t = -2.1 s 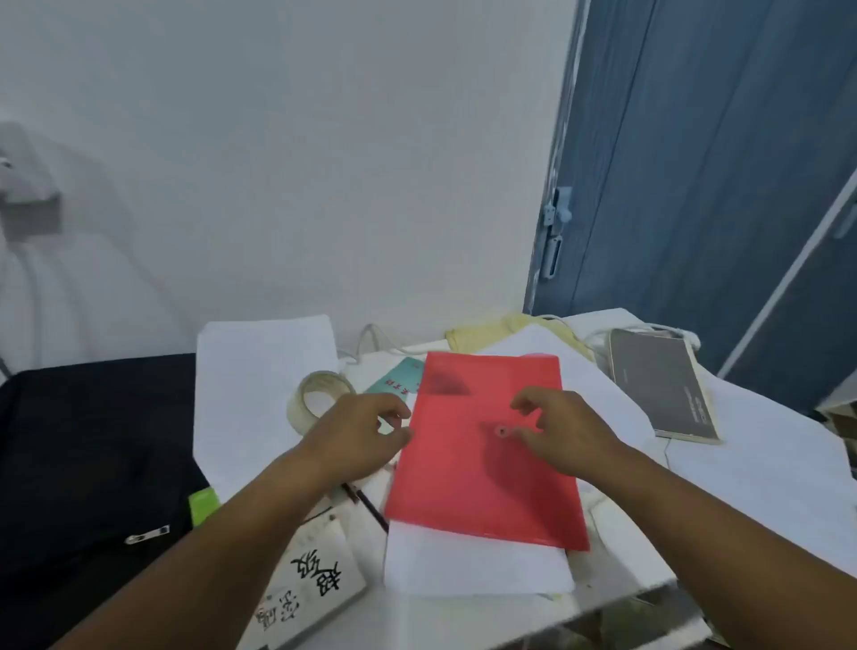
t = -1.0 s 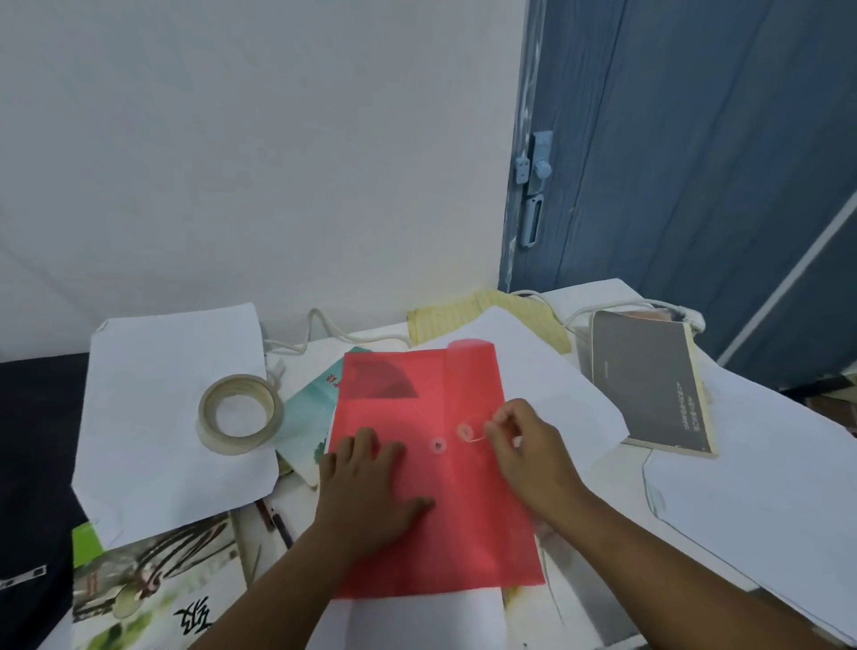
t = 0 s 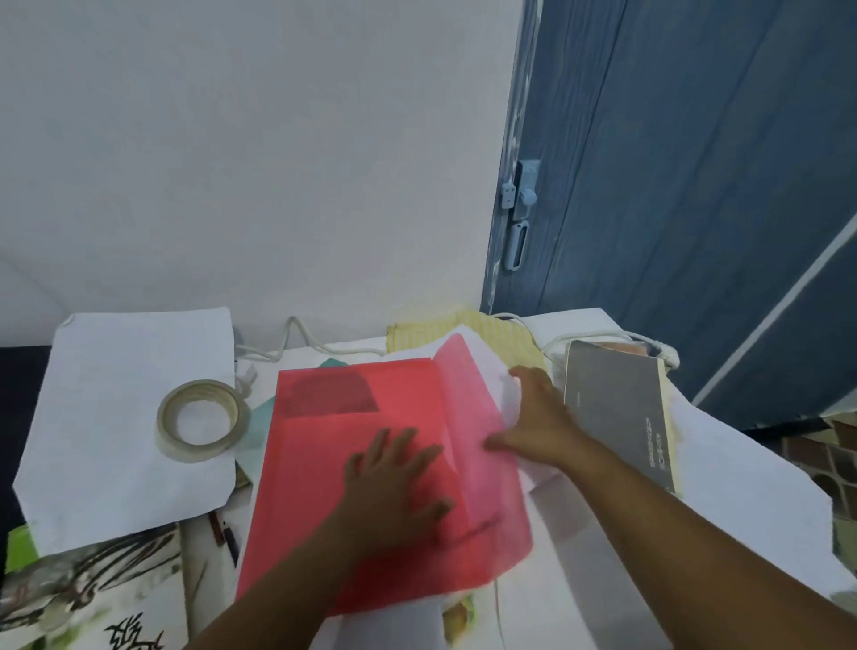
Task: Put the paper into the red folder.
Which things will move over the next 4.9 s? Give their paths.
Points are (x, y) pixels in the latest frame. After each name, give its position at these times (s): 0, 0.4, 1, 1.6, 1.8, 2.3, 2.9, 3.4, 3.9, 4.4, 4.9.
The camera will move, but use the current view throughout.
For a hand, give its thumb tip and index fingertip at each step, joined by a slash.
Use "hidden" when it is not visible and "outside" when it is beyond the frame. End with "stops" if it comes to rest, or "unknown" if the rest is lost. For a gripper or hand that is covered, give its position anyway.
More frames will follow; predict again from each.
red plastic folder: (382, 476) (375, 476) (386, 470) (383, 473) (382, 471) (378, 470) (382, 468) (384, 457) (388, 457) (396, 458) (395, 459)
white paper sheet: (502, 395) (490, 403) (558, 259) (502, 385) (519, 382) (531, 381) (523, 387) (495, 438) (480, 445) (439, 452) (386, 464)
left hand: (447, 503)/(436, 444) (489, 507)/(450, 435) (501, 475)/(482, 434) (454, 472)/(455, 469) (482, 467)/(443, 438) (482, 471)/(440, 439) (443, 444)/(428, 443) (442, 439)/(431, 426) (440, 436)/(438, 424) (444, 438)/(443, 433) (450, 447)/(442, 436)
right hand: (483, 445)/(509, 373) (498, 376)/(512, 385) (637, 251)/(622, 246) (549, 398)/(545, 385) (566, 401)/(564, 383) (558, 409)/(570, 327) (503, 445)/(482, 434) (468, 514)/(442, 474) (463, 461)/(459, 415) (458, 497)/(438, 430) (447, 478)/(421, 424)

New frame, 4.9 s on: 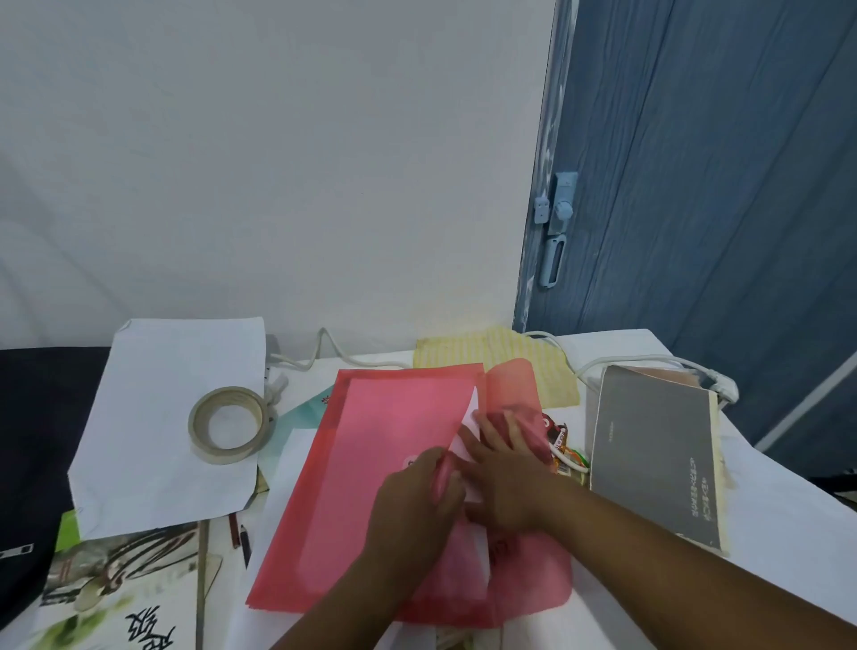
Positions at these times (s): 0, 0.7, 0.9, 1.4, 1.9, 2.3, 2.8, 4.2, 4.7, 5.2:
red plastic folder: (399, 482) (402, 495) (406, 489) (436, 495) (447, 508) (428, 520) (416, 518) (421, 527) (415, 523) (416, 514)
thin stack of white paper: (783, 536) (783, 536) (783, 536) (783, 536) outside outside (603, 411) (632, 485) (600, 513) (532, 505)
left hand: (457, 475)/(453, 462) (470, 488)/(459, 480) (504, 531)/(497, 491) (602, 605)/(564, 563) (597, 573)/(585, 555) (529, 556)/(477, 501) (480, 537)/(511, 494) (473, 509)/(453, 478) (481, 500)/(460, 471) (480, 499)/(467, 479)
right hand: (457, 505)/(438, 444) (509, 456)/(501, 440) (579, 500)/(575, 489) outside outside outside/(827, 510) (692, 413)/(665, 371) (644, 489)/(620, 443) (619, 504)/(586, 449) (529, 502)/(526, 452)

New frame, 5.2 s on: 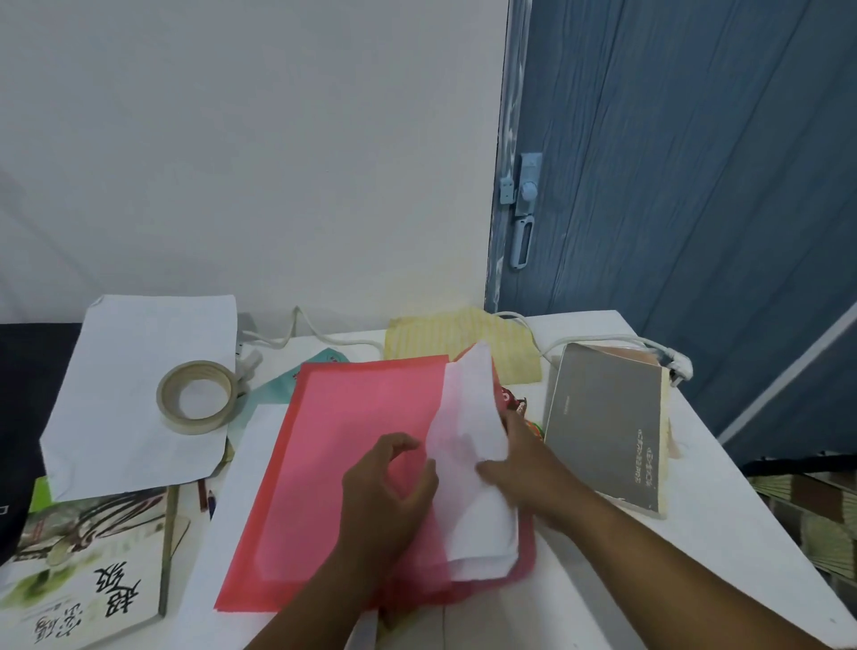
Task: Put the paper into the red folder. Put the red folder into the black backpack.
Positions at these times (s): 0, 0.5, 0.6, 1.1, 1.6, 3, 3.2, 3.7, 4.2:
red plastic folder: (366, 476) (375, 480) (380, 482) (381, 476) (394, 476) (326, 460) stops
thin stack of white paper: (462, 462) (446, 466) (444, 473) (384, 466) hidden hidden hidden hidden hidden
white paper sheet with folded corners: (142, 393) (142, 393) (142, 393) (142, 393) (142, 393) (119, 397) (34, 383) (114, 374) (346, 417)
roll of tape: (198, 395) (198, 395) (198, 395) (198, 395) (198, 395) (200, 390) (221, 380) (225, 386) (228, 392)
left hand: (429, 463)/(419, 446) (427, 471)/(426, 475) (434, 477)/(432, 479) (433, 462)/(430, 465) (309, 494)/(290, 471) (60, 416)/(56, 404) outside (59, 403)/(66, 386) (268, 422)/(285, 436)
right hand: (479, 468)/(481, 422) (466, 454)/(463, 436) (449, 450)/(453, 434) (452, 475)/(451, 474) (459, 469)/(443, 460) (148, 415)/(196, 359) (161, 396)/(211, 352) (227, 333)/(221, 352) (413, 389)/(406, 382)

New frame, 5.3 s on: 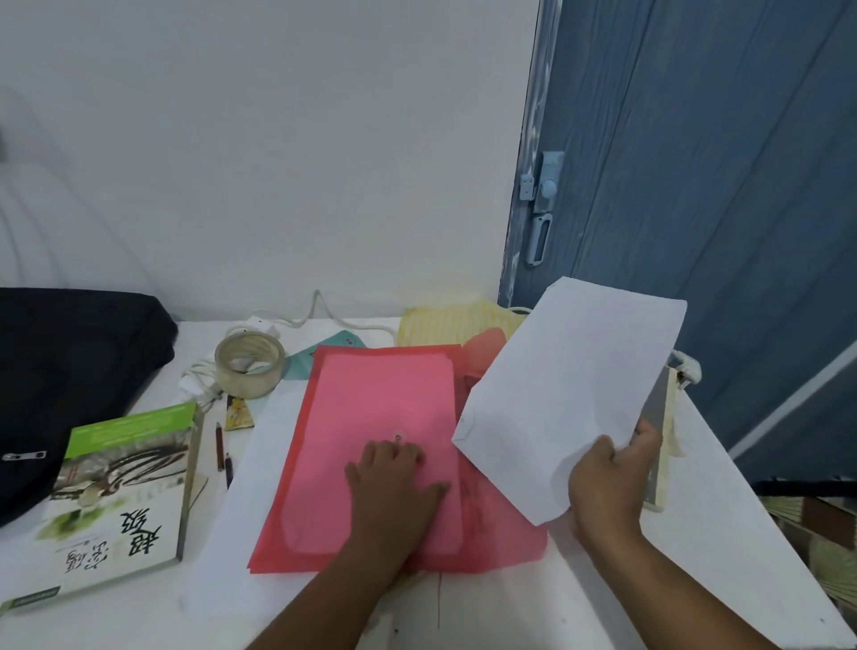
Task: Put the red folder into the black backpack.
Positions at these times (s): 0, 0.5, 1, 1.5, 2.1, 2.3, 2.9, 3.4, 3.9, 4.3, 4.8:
red plastic folder: (388, 453) (381, 453) (345, 465) (382, 451) (383, 451) (383, 450) (383, 452) (383, 450) (386, 446) (390, 451) (395, 455)
white paper sheet with folded corners: (569, 393) (531, 394) (472, 373) (576, 370) (598, 415) (597, 417) (586, 399) (561, 422) (503, 439) (460, 439) (424, 451)
left hand: (449, 479)/(423, 456) (463, 491)/(428, 450) (438, 495)/(389, 450) (467, 473)/(429, 461) (483, 463)/(439, 444) (466, 439)/(441, 447) (429, 431)/(427, 456) (422, 427)/(423, 452) (433, 427)/(431, 455) stops
right hand: (605, 440)/(625, 410) (536, 429)/(553, 405) (477, 417)/(473, 394) (575, 433)/(584, 423) (587, 468)/(614, 435) (590, 466)/(610, 430) (581, 438)/(591, 412) (582, 457)/(578, 418) (540, 442)/(516, 434) (478, 421)/(480, 406) (463, 440)/(479, 444)

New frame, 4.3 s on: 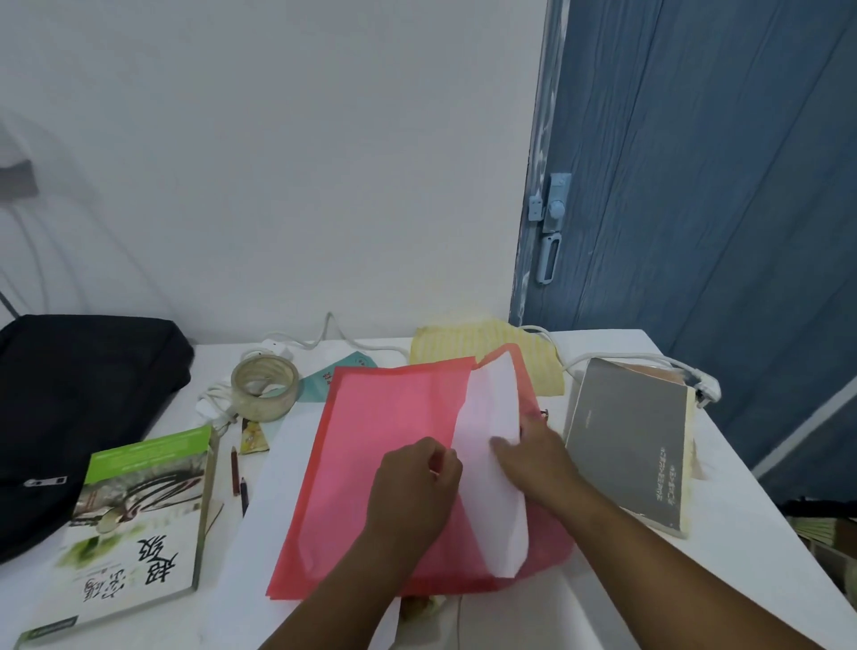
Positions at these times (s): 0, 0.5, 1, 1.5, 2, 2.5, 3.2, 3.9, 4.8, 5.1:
red plastic folder: (404, 474) (409, 479) (408, 476) (377, 479) stops
white paper sheet with folded corners: (475, 462) (440, 475) (421, 472) hidden hidden hidden hidden hidden hidden hidden
thin stack of white paper: hidden hidden hidden outside outside outside outside (158, 423) (464, 453) (487, 459)
left hand: (449, 449)/(448, 477) (450, 454)/(447, 480) (455, 463)/(455, 482) (327, 480)/(333, 471) (14, 590)/(15, 569) outside outside (76, 455)/(78, 443) (395, 440)/(404, 425) (417, 439)/(430, 436)
right hand: (494, 443)/(494, 428) (479, 463)/(495, 468) (461, 462)/(468, 460) (348, 442)/(341, 440) (42, 630)/(101, 520) outside/(27, 589) outside (193, 428)/(172, 380) (526, 449)/(509, 433) (549, 459)/(530, 442)

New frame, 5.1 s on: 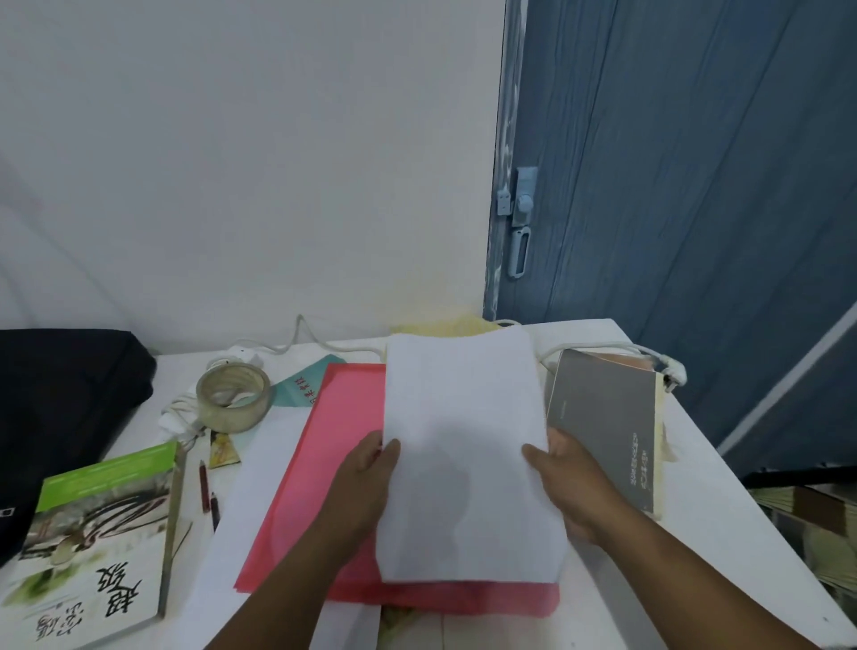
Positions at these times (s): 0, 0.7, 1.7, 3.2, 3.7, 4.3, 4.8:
red plastic folder: (355, 489) (389, 479) (370, 477) stops
thin stack of white paper: (466, 456) (568, 423) (507, 468) (494, 469) (500, 468) (511, 470) (505, 467)
left hand: (394, 441)/(407, 437) (462, 488)/(429, 456) (414, 454)/(423, 451) (454, 479)/(440, 419) (445, 482)/(434, 425) (444, 475)/(434, 421) (444, 467)/(434, 409)
right hand: (527, 452)/(508, 437) (610, 457)/(621, 418) (568, 480)/(536, 454) (516, 456)/(496, 439) (526, 428)/(525, 406) (573, 408)/(549, 382) (526, 410)/(544, 404)

